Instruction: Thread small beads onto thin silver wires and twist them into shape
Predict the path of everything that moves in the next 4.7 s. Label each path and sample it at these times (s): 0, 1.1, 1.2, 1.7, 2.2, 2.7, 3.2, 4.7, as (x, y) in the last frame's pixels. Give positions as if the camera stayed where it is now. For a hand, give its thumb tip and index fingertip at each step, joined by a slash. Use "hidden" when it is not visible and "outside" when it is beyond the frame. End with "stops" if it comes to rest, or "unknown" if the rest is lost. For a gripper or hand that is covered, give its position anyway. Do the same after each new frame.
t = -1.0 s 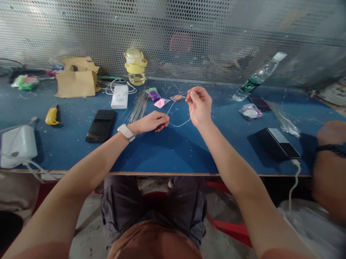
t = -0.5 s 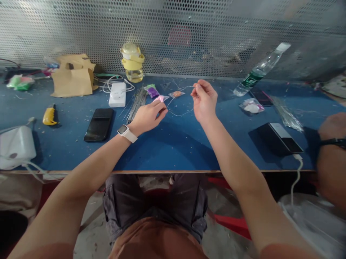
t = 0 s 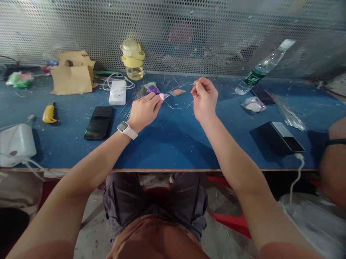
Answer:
looped silver wire with small beads: (180, 97) (180, 102) (180, 102) (174, 107) (167, 98) (170, 103) (170, 103) (168, 108)
left hand: (160, 101)/(159, 105) (161, 112)/(166, 115) (162, 113)/(167, 116) (163, 107)/(166, 104) (158, 98)/(164, 94) (157, 91)/(164, 98) (163, 90)/(163, 101) (168, 93)/(169, 99)
right hand: (196, 81)/(196, 81) (192, 82)/(195, 83) (192, 82)/(195, 83) (182, 90)/(185, 89) (172, 96)/(170, 100) (182, 83)/(182, 99) (178, 82)/(187, 101) (174, 87)/(176, 102)

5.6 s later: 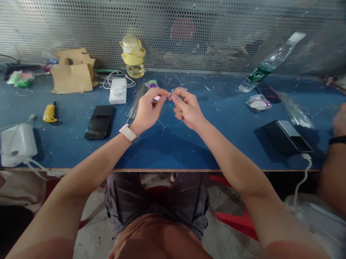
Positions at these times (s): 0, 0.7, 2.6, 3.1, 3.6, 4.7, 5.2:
looped silver wire with small beads: (169, 109) (169, 110) (169, 117) (165, 116) stops
left hand: (166, 96)/(168, 97) (164, 98)/(170, 100) (174, 99)/(166, 110) (171, 96)/(166, 106) (169, 93)/(165, 105) (168, 91)/(164, 104) (167, 89)/(166, 103)

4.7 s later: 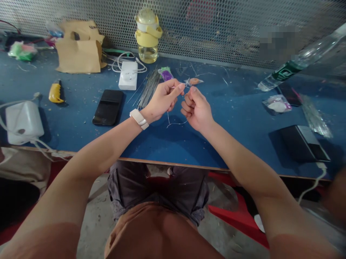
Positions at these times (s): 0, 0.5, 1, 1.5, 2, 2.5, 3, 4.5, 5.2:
looped silver wire with small beads: (178, 106) (179, 106) (180, 106) (182, 101) (182, 100) (183, 100) (186, 95) (193, 99) (192, 97)
long straight silver wire: hidden hidden hidden hidden hidden hidden (172, 69) (193, 102) (222, 108)
left hand: (189, 79)/(180, 95) (188, 77)/(182, 94) (188, 80)/(183, 95) (152, 83)/(150, 85) (144, 88)/(144, 90) (144, 82)/(143, 79) (160, 77)/(165, 80) (197, 95)/(193, 103) (184, 91)/(187, 96)
right hand: (191, 76)/(187, 95) (196, 74)/(190, 94) (198, 73)/(190, 90) (198, 73)/(196, 93) (196, 74)/(193, 94) (199, 74)/(194, 94) (200, 74)/(196, 88) (206, 68)/(202, 86) (216, 73)/(216, 93)

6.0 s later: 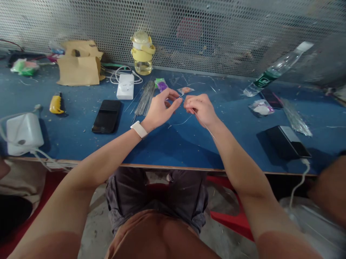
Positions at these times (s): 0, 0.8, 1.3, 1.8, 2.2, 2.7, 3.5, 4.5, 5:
long straight silver wire: (201, 121) (200, 121) (200, 122) (202, 126) (203, 133) (191, 131) (222, 122) (233, 125) (236, 108)
left hand: (182, 99)/(179, 100) (180, 96)/(179, 97) (179, 96)/(179, 97) (179, 97)/(178, 100) (178, 96)/(176, 99) (177, 93)/(176, 97) (182, 94)/(178, 99) (187, 98)/(178, 100) (177, 100)/(178, 97)
right hand: (185, 105)/(193, 115) (183, 106)/(192, 115) (183, 105)/(193, 114) (182, 108)/(192, 116) (182, 106)/(187, 114) (176, 109)/(176, 103) (184, 97)/(179, 92) (185, 96)/(178, 96) (185, 95)/(179, 96)

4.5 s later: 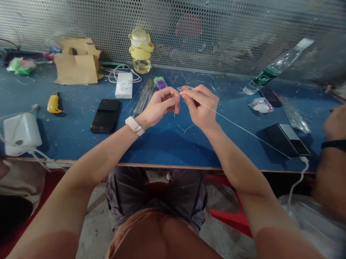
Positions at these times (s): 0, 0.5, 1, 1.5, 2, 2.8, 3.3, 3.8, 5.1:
looped silver wire with small beads: (184, 114) (182, 113) (182, 113) (181, 113) (179, 112) (179, 113) (179, 115) (176, 115) (176, 113)
long straight silver wire: (232, 123) (236, 106) (240, 112) (237, 110) (235, 111) (223, 116) (198, 123) (201, 136) (198, 135)
left hand: (186, 96)/(177, 99) (176, 99)/(177, 96) (176, 101)/(177, 92) (173, 101)/(178, 89) (176, 97)/(176, 94) (178, 96)/(176, 98) (178, 97)/(176, 100) (178, 97)/(180, 101) (181, 89)/(178, 97)
right hand: (184, 95)/(177, 95) (184, 94)/(178, 94) (180, 96)/(174, 96) (180, 96)/(174, 98) (181, 93)/(175, 95) (181, 95)/(175, 94) (179, 98)/(181, 102) (177, 101)/(182, 107) (180, 99)/(181, 107)

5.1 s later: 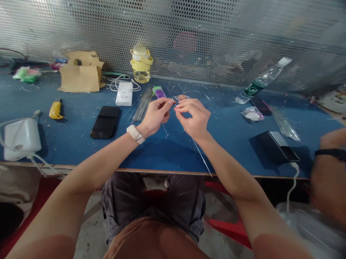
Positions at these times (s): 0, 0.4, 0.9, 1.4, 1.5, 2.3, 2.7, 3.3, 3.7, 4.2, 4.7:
long straight silver wire: (194, 141) (196, 141) (225, 119) (208, 74) (213, 72) (205, 88) (205, 93) (201, 93) (199, 94) hidden hidden
left hand: (177, 98)/(174, 105) (175, 100)/(174, 103) (176, 100)/(175, 103) (180, 105)/(179, 110) (181, 106)/(179, 110) (178, 102)/(176, 106) (177, 104)/(174, 108) (178, 107)/(178, 105) (178, 108)/(177, 107) (178, 109)/(178, 108) (178, 105)/(175, 104)
right hand: (176, 108)/(177, 115) (175, 108)/(175, 114) (174, 105)/(177, 109) (179, 102)/(183, 104) (179, 101)/(183, 104) (183, 99)/(186, 103) (181, 101)/(186, 103) (182, 99)/(185, 103) (182, 98)/(186, 104) (182, 96)/(185, 105) (175, 108)/(173, 104)

